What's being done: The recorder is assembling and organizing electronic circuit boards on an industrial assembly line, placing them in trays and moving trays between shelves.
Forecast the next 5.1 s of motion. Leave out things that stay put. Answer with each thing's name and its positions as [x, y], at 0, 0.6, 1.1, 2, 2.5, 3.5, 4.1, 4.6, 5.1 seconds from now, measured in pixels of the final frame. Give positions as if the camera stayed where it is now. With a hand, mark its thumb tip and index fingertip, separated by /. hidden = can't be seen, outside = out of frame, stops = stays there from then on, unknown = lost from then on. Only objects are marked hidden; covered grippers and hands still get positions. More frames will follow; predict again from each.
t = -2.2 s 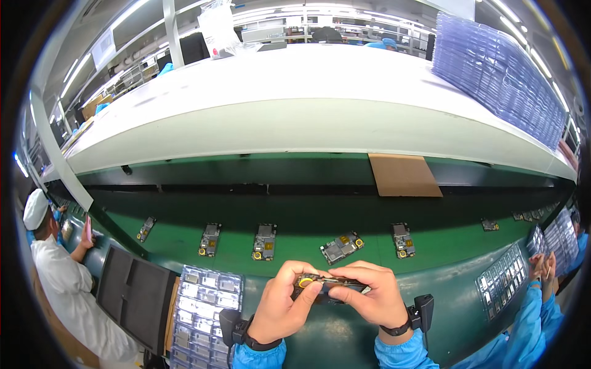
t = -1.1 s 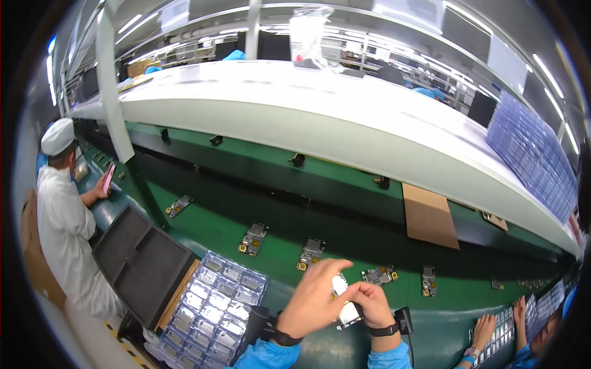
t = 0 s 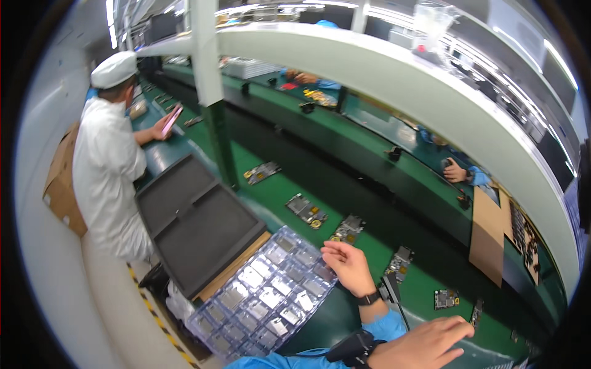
circuit board with yellow ring: [347, 231] [347, 231] [347, 231] [347, 231] [371, 250] [417, 287] [425, 312] [423, 314] [419, 313]
small metal shield cover: hidden hidden hidden hidden hidden [414, 299] [416, 313] [413, 314] [409, 314]
left hand: [459, 356]/[470, 337] [452, 359]/[462, 341] [451, 362]/[465, 341] [426, 334]/[437, 316] [389, 267]/[391, 263] [397, 278]/[406, 258] [411, 310]/[426, 292] [407, 312]/[420, 296] [404, 313]/[419, 297]

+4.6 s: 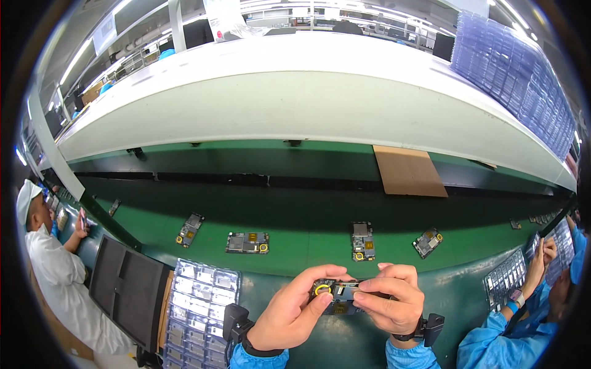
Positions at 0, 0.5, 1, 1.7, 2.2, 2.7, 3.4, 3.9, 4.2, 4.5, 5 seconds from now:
circuit board with yellow ring: [339, 296] [333, 299] [327, 300] [318, 294] [310, 299] [304, 298] [301, 295] [293, 292] [281, 287] [281, 284] [272, 296]
small metal shield cover: [344, 292] [338, 294] [335, 298] [323, 291] [315, 297] [309, 296] [299, 292] [289, 291] [276, 284] [274, 283] hidden
left hand: [330, 296]/[338, 271] [325, 299]/[335, 273] [324, 297]/[331, 276] [309, 291]/[315, 275] [302, 299]/[307, 281] [297, 297]/[298, 281] [290, 295]/[281, 289] [278, 292]/[275, 276] [263, 284]/[264, 257] [262, 283]/[265, 254] [256, 282]/[259, 257]
right hand: [355, 303]/[354, 297] [349, 304]/[347, 299] [348, 307]/[343, 302] [343, 298]/[334, 290] [327, 306]/[326, 301] [323, 303]/[318, 298] [308, 295]/[311, 286] [295, 295]/[298, 284] [281, 291]/[284, 276] [277, 289]/[278, 275] [265, 288]/[268, 278]

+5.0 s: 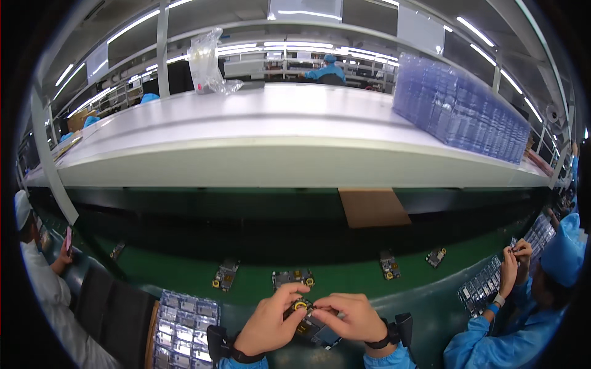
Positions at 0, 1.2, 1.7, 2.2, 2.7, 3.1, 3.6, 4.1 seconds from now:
circuit board with yellow ring: [316, 325] [232, 296] [214, 299] [211, 300] [254, 319] [264, 320] [235, 284] [201, 286]
circuit board with yellow ring: [225, 274] [225, 274] [225, 274] [225, 274] [225, 274] [253, 269] [232, 255] [264, 269]
small metal shield cover: hidden [297, 324] [291, 325] [289, 327] [280, 320] [284, 319] hidden hidden
left hand: [305, 311]/[305, 288] [281, 308]/[286, 292] [279, 316]/[282, 295] [277, 329]/[283, 300] [268, 295]/[262, 272] [259, 287]/[241, 267] [243, 271]/[222, 250] [286, 282]/[271, 254]
right hand: [316, 315]/[316, 306] [305, 321]/[300, 313] [300, 323]/[295, 314] [296, 324]/[291, 315] [282, 317]/[283, 321] [285, 313]/[287, 319] [276, 283]/[272, 282] [256, 305]/[253, 294]

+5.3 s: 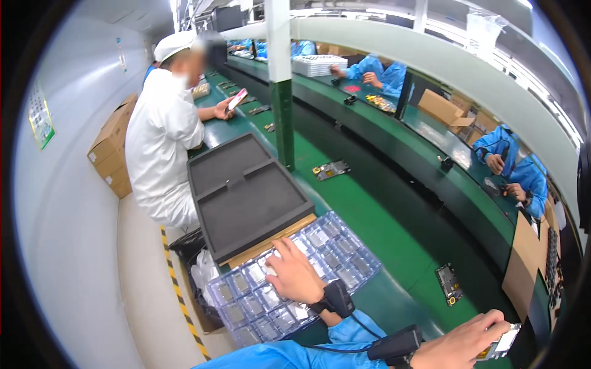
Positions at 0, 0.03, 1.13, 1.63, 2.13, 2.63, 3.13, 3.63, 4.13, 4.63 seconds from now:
circuit board with yellow ring: [497, 342] [499, 343] [503, 334] [471, 328] outside [418, 368] [411, 367] [406, 368] [403, 368] outside
small metal shield cover: hidden hidden hidden [436, 343] [412, 362] [411, 365] outside stops
left hand: [486, 359]/[511, 339] [485, 358]/[510, 337] [474, 341]/[501, 314] [459, 309]/[471, 297] [408, 354]/[407, 351] [399, 358]/[406, 354] [394, 366]/[413, 353] [397, 367]/[411, 357] [393, 366]/[404, 358] [390, 368]/[399, 359]
right hand: [272, 279]/[271, 265] [271, 279]/[271, 265] [311, 257]/[311, 246] [434, 347]/[439, 339] [418, 366]/[421, 359] outside/[415, 368] outside outside outside/[409, 368] outside

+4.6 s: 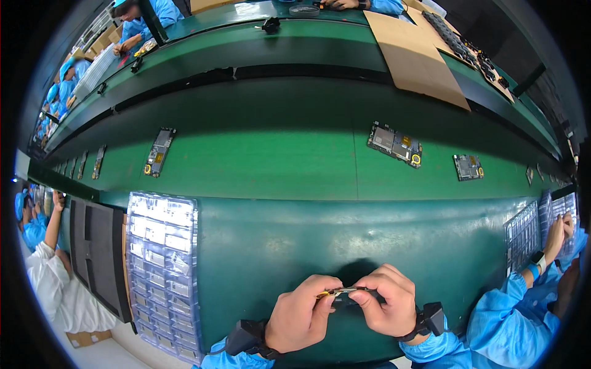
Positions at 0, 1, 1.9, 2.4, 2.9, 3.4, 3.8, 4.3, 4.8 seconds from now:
circuit board with yellow ring: [345, 294] [270, 135] [332, 134] stops
circuit board with yellow ring: [160, 152] [160, 152] [160, 152] [160, 152] [222, 129] [212, 134] [334, 199] [353, 235] [355, 238]
small metal shield cover: hidden hidden hidden hidden [343, 240] [348, 236] [367, 236] [372, 247] [371, 249]
left hand: [333, 296]/[332, 279] [273, 153]/[273, 144] [327, 140]/[330, 136] [308, 153]/[310, 145] [218, 152]/[204, 140] [214, 153]/[195, 137] [322, 215]/[329, 185] [360, 261]/[375, 233] [358, 264]/[372, 235]
right hand: [349, 296]/[356, 286] [351, 244]/[353, 229] [201, 326]/[193, 321] [192, 337]/[184, 334] [346, 250]/[345, 240] [353, 244]/[349, 236] [369, 248]/[374, 243] [372, 260]/[380, 255] [370, 263]/[377, 257]

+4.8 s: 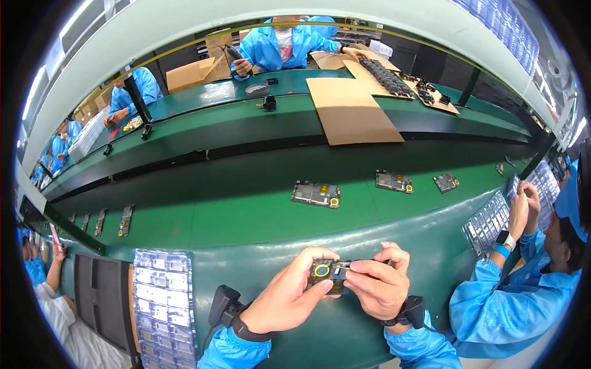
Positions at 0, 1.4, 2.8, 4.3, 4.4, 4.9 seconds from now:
circuit board with yellow ring: [334, 275] [316, 279] [294, 275] [296, 281] [297, 279] [286, 282]
small metal shield cover: [340, 272] [326, 279] [305, 273] [299, 276] [300, 273] hidden
left hand: [329, 284]/[335, 259] [316, 277]/[317, 264] [296, 277]/[290, 266] [289, 271]/[289, 261] [291, 272]/[291, 261] [285, 267]/[288, 258]
right hand: [344, 286]/[344, 276] [327, 290]/[328, 280] [312, 277]/[319, 272] [302, 280]/[305, 266] [301, 278]/[304, 268] [296, 274]/[297, 264]

